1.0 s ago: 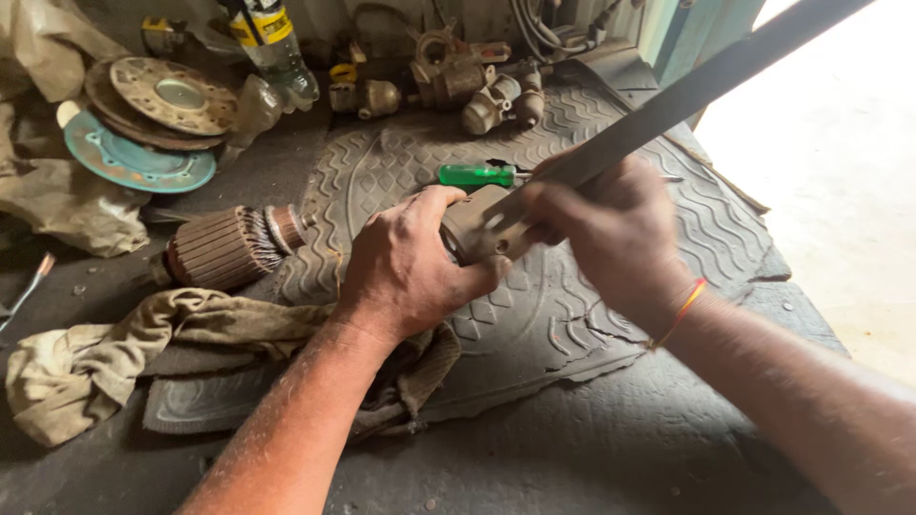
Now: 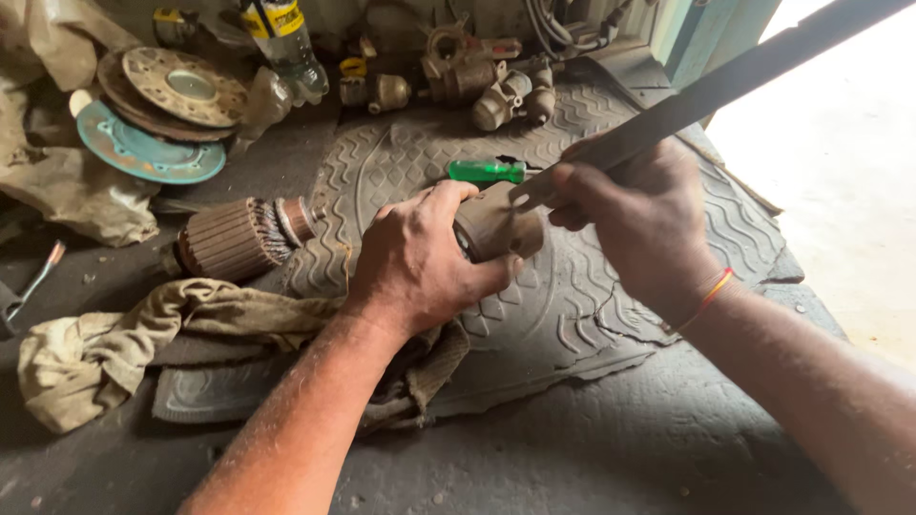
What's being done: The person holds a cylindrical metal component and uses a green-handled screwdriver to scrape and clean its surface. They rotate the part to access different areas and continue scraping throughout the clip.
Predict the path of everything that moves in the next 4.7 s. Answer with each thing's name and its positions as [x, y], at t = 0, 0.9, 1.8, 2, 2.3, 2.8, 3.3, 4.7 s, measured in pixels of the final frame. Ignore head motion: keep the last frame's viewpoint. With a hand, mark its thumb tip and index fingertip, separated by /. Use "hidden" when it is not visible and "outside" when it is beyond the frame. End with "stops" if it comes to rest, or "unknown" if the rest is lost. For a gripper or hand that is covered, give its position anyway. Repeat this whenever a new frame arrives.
cylindrical metal housing: [495, 225] [485, 222] [484, 220] [488, 223] [489, 223] [482, 223] [491, 221] [503, 246]
long flat metal blade: [704, 97] [697, 103] [700, 109] [723, 93] [706, 99] [655, 119] [677, 104] [699, 99]
left hand: [525, 254]/[473, 192] [510, 251]/[467, 189] [511, 250]/[465, 192] [505, 261]/[461, 194] [509, 259]/[463, 190] [508, 259]/[467, 199] [510, 256]/[464, 191] [509, 291]/[486, 200]
right hand: [548, 180]/[541, 173] [547, 196]/[544, 188] [553, 183]/[550, 176] [564, 169]/[561, 168] [555, 171]/[551, 164] [536, 196]/[536, 188] [548, 170]/[542, 168] [560, 187]/[555, 171]

